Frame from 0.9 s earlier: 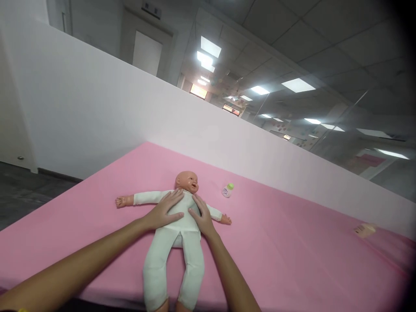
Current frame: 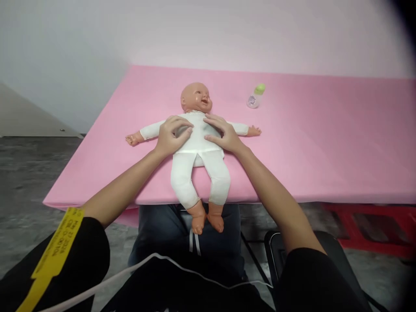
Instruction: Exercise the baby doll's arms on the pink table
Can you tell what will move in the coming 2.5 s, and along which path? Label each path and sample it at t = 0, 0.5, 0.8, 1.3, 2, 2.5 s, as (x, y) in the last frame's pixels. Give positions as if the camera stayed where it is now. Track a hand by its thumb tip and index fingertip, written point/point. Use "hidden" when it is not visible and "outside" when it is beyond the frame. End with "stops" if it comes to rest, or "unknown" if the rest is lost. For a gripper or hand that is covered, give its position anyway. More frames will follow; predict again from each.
left hand: (192, 130)/(193, 129) (183, 119)/(174, 136) (172, 114)/(169, 133) (180, 118)/(177, 132) (186, 126)/(169, 136) (184, 127)/(169, 137)
right hand: (206, 139)/(203, 120) (223, 118)/(223, 129) (223, 118)/(216, 127) (212, 126)/(218, 127) (210, 126)/(209, 117) (208, 125)/(209, 118)

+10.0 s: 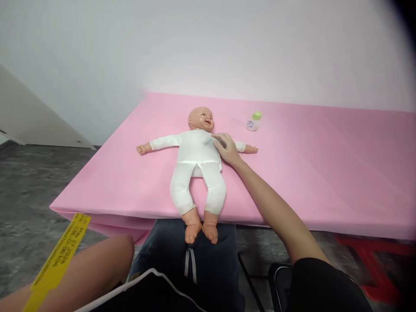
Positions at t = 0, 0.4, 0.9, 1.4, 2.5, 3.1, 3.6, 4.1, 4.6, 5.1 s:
baby doll in white clothes: (198, 153) (198, 153) (198, 153) (194, 153) (204, 152) (194, 151) (194, 150) (191, 150) stops
right hand: (214, 141)/(212, 137) (214, 141)/(212, 136) (224, 139)/(223, 137) (227, 136)/(225, 145) (243, 130)/(236, 131) (230, 133)/(233, 130) (230, 132)/(231, 129) (216, 145)/(212, 136) (211, 148)/(207, 140) (223, 134)/(226, 130)

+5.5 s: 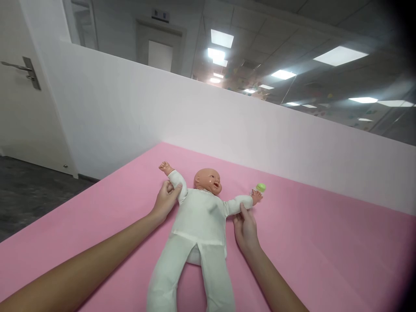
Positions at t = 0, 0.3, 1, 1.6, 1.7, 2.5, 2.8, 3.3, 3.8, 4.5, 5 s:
left hand: (183, 184)/(178, 185) (188, 193)/(190, 189) (183, 184)/(183, 184) (186, 188)/(181, 183) (183, 185)/(179, 184) (185, 186)/(182, 183) (187, 191)/(191, 183) (184, 187)/(185, 181) (187, 196)/(195, 189) (184, 189)/(185, 186) (185, 187)/(182, 184)
right hand: (242, 203)/(241, 199) (227, 212)/(228, 203) (234, 206)/(237, 198) (233, 205)/(234, 199) (237, 203)/(236, 199) (239, 203)/(237, 198) (229, 210)/(227, 201) (238, 205)/(239, 200) (225, 217)/(221, 208) (233, 209)/(235, 201) (239, 205)/(241, 200)

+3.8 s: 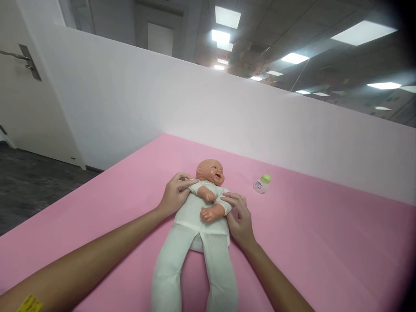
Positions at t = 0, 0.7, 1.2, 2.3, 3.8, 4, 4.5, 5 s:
left hand: (189, 187)/(198, 180) (187, 180)/(187, 176) (188, 177)/(184, 175) (184, 174)/(182, 174) (191, 183)/(193, 176) (185, 175)/(183, 176) (192, 186)/(197, 180) (183, 174)/(181, 175)
right hand: (228, 207)/(224, 199) (236, 200)/(238, 192) (242, 196)/(244, 191) (244, 196)/(244, 194) (234, 200)/(236, 193) (243, 195)/(243, 191) (227, 212)/(225, 203) (244, 195)/(243, 191)

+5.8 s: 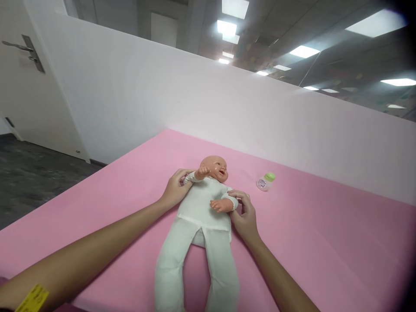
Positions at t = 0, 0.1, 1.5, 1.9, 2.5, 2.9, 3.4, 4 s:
left hand: (193, 180)/(197, 172) (193, 180)/(197, 172) (193, 178)/(194, 173) (189, 173)/(187, 173) (195, 181)/(190, 174) stops
right hand: (231, 207)/(230, 196) (231, 207)/(229, 197) (241, 194)/(241, 190) (246, 192)/(245, 194) stops

